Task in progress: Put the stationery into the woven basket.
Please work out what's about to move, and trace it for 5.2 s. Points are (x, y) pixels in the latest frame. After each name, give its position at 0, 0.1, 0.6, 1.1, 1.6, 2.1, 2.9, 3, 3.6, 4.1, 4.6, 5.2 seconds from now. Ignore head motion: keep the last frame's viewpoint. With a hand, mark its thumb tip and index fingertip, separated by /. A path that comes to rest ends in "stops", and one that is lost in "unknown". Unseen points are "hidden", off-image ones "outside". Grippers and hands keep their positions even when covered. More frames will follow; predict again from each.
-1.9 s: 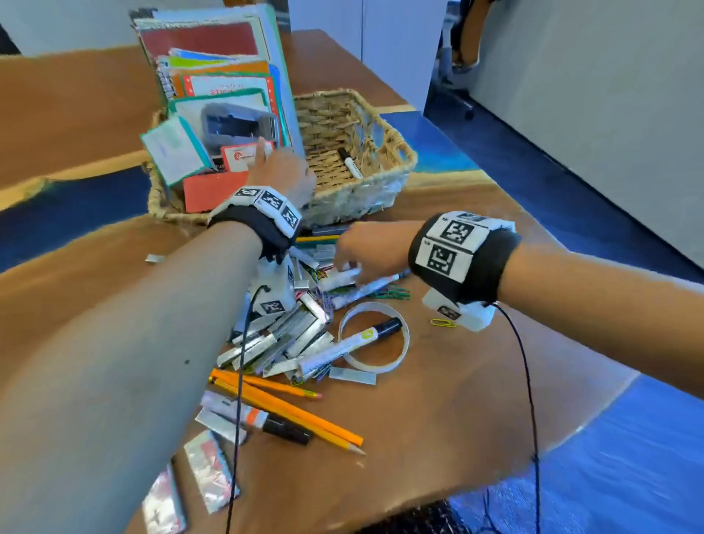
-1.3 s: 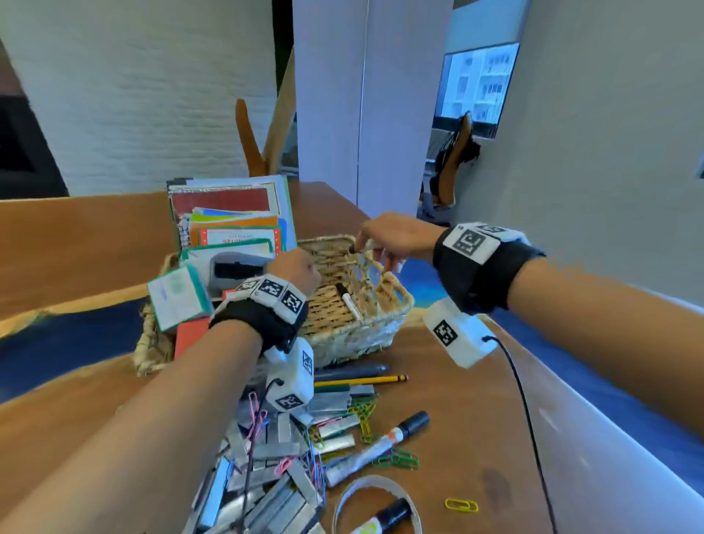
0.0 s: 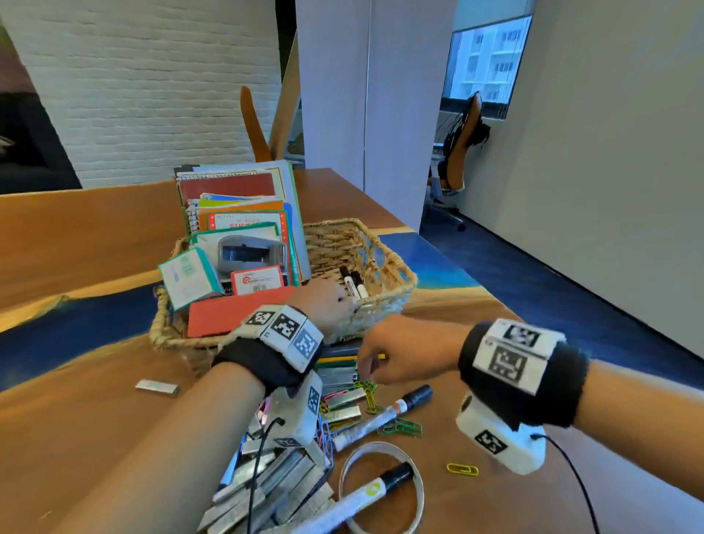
white marker with orange band: (384, 417) (372, 427) (368, 335) (356, 245) (354, 267) (355, 273) (357, 285) stops
dark grey pen: (341, 351) (341, 351) (341, 351) (341, 351) (341, 351) (341, 351) (339, 357) (346, 344) (346, 305) (347, 282) (336, 296) (336, 296)
left hand: (350, 295)/(331, 309) (351, 297)/(330, 315) (336, 274)/(331, 293) (288, 261)/(279, 237) (285, 261)/(277, 237) (285, 271)/(277, 242) (286, 275)/(276, 255) stops
right hand: (368, 368)/(358, 375) (371, 393)/(357, 398) (362, 349)/(356, 347) (365, 233)/(365, 256) (353, 289)/(362, 295) (340, 315)/(353, 329) (358, 352)/(361, 355) (358, 344)/(360, 349) (336, 255)/(346, 270) (349, 296)/(351, 292) (357, 343)/(358, 351) (379, 354)/(380, 347)

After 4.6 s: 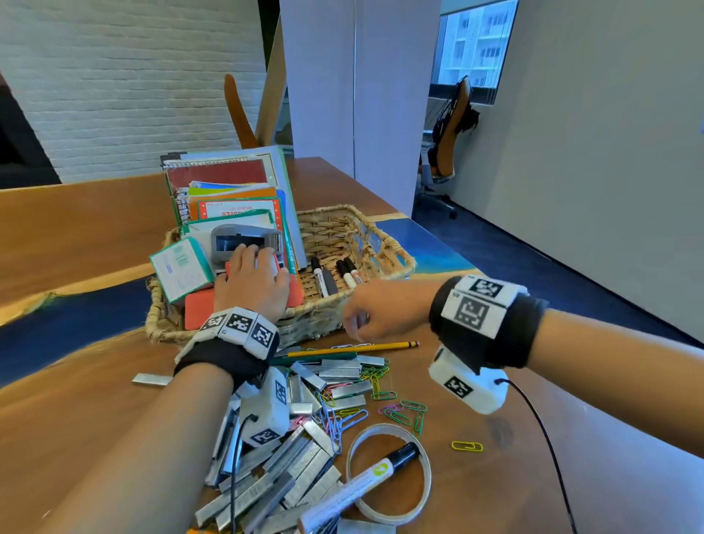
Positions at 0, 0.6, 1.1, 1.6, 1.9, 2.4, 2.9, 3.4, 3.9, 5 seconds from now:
yellow pencil with black band: (352, 349) (342, 343) (351, 199) (349, 247) (351, 253) (354, 261) stops
white marker with yellow label: (361, 486) (361, 486) (361, 486) (361, 486) (361, 486) (361, 486) (361, 486) (324, 503) (341, 206) hidden
slim white marker with black cap: (319, 277) (319, 277) (319, 277) (319, 277) (319, 277) (326, 268) (336, 273) stops
left hand: (280, 264)/(270, 247) (280, 262)/(269, 245) (280, 263)/(269, 246) (280, 263)/(269, 245) (281, 262)/(271, 245) (279, 262)/(271, 245) (280, 271)/(269, 250) (283, 273)/(273, 252) (284, 272)/(274, 251) (279, 300)/(267, 281)
right hand: (358, 327)/(359, 336) (379, 338)/(380, 331) (402, 165)/(387, 173) (359, 262)/(366, 268) (340, 274)/(350, 286) (331, 290)/(337, 276) (331, 327)/(330, 332) (312, 511)/(290, 498) (331, 209)/(326, 201) (318, 346)/(323, 352)

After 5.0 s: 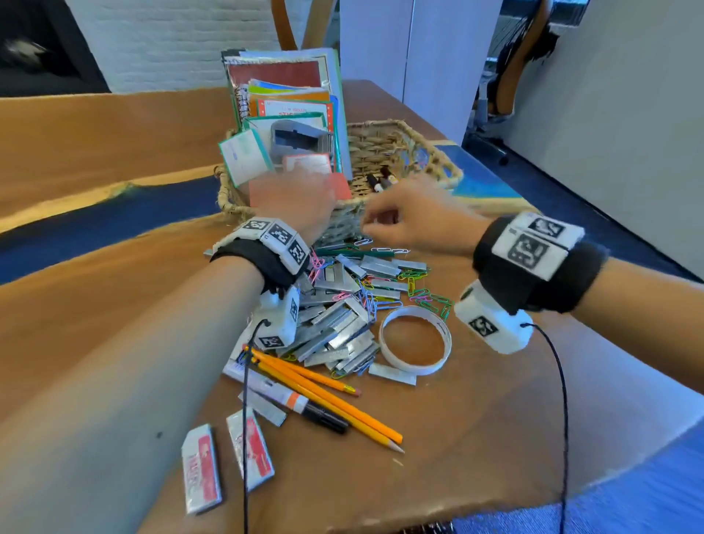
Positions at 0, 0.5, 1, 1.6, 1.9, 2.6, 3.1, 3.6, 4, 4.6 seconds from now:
long orange pencil: (330, 397) (331, 394) (361, 318) (396, 84) (375, 87) (393, 155) (397, 162) stops
long yellow pencil: (330, 407) (330, 407) (330, 407) (330, 407) (330, 407) (330, 407) (330, 407) (325, 391) (385, 272) (366, 107)
left hand: (330, 190)/(319, 177) (322, 231)/(314, 186) (332, 197)/(339, 185) (410, 102)/(405, 111) (393, 83)/(399, 88) (365, 205)/(375, 201) (339, 218)/(365, 190) (343, 217)/(363, 194) (371, 217)/(391, 212) (381, 111)/(387, 117)
right hand: (365, 224)/(368, 232) (371, 433)/(384, 407) (400, 292)/(410, 295) (427, 48)/(425, 50) (415, 120)/(408, 137) (416, 166)/(417, 170) (365, 256)/(362, 266) (374, 390)/(382, 376) (402, 243)/(403, 245) (394, 160)/(391, 171)

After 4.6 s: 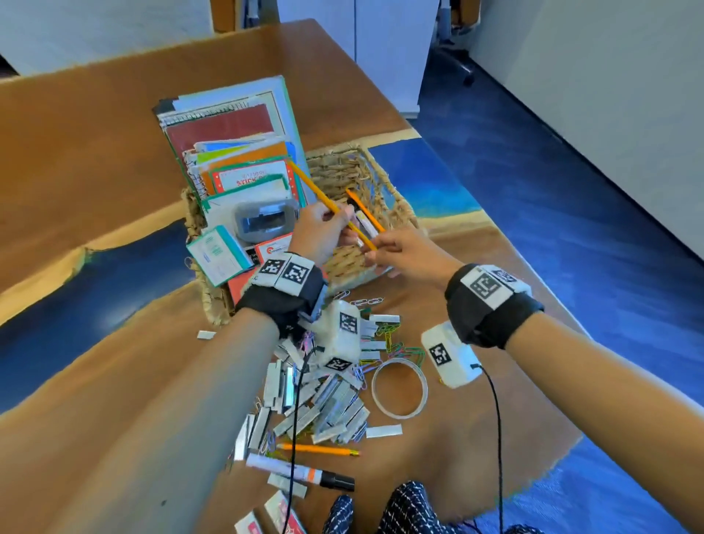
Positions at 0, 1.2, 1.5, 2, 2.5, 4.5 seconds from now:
long yellow pencil: (333, 207) (364, 221) (364, 221) (364, 221) (364, 221) hidden
white marker with orange band: (300, 472) (300, 472) (300, 472) (293, 467) (349, 358) (372, 215)
left hand: (348, 206)/(356, 219) (314, 271)/(312, 252) (290, 311)/(295, 280) (292, 327)/(291, 287) (319, 311)/(335, 289) (350, 238)/(349, 235)
right hand: (366, 254)/(364, 260) (363, 250)/(367, 252) (322, 372)/(330, 374) (322, 478)/(330, 458) (348, 334)/(355, 334) (397, 224)/(395, 226)

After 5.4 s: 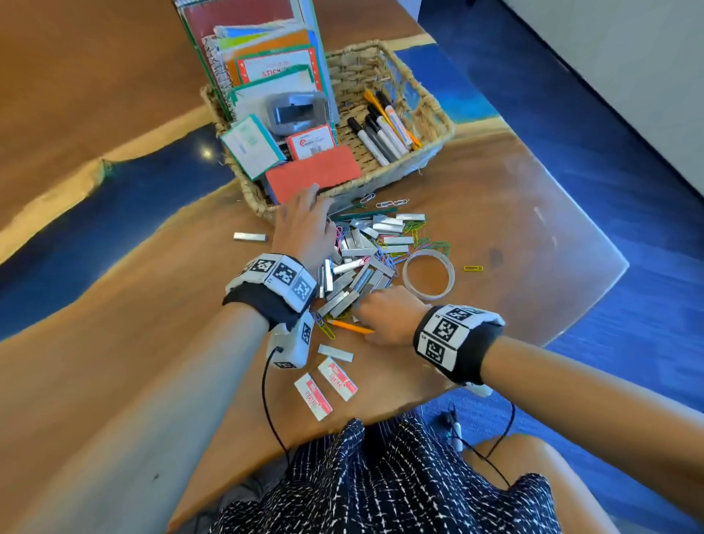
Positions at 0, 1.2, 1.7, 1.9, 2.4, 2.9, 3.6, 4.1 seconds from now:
short orange pencil: (351, 327) (413, 69) (400, 98) (395, 121) (363, 149) hidden hidden hidden
red and white eraser: (338, 379) (338, 379) (338, 379) (338, 379) (338, 379) (338, 379) (357, 400) (363, 402)
slim white marker with black cap: (368, 142) (368, 142) (367, 146) (367, 147) (365, 151) (352, 147) stops
left hand: (330, 217)/(330, 195) (356, 75)/(364, 76) (370, 126)/(375, 130) unknown
right hand: (365, 326)/(367, 317) (445, 73)/(440, 81) (424, 118)/(420, 125) (423, 120)/(418, 127) (414, 138)/(412, 146) (330, 317)/(318, 309) (339, 384)/(317, 346) (373, 409)/(341, 373)

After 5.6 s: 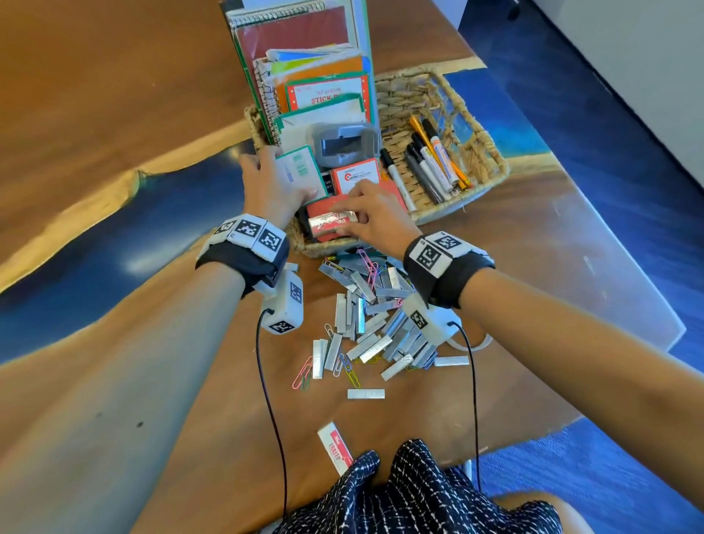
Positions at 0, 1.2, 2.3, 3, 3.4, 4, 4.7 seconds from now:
red and white eraser: (336, 448) (355, 350) (355, 203) (356, 204) hidden hidden hidden
clear tape roll: (471, 334) (471, 334) (471, 334) (471, 334) (469, 328) (448, 163) (402, 191)
left hand: (313, 188)/(279, 149) (347, 221)/(343, 196) (316, 182)/(287, 151) (334, 173)/(317, 137) (366, 196)/(359, 185) (365, 203)/(360, 193) (366, 200)/(359, 192)
right hand: (337, 228)/(330, 203) (355, 353)/(348, 333) (335, 219)/(357, 188) (425, 225)/(421, 229) (455, 314)/(443, 307) (458, 151)/(467, 141) (403, 185)/(406, 191)

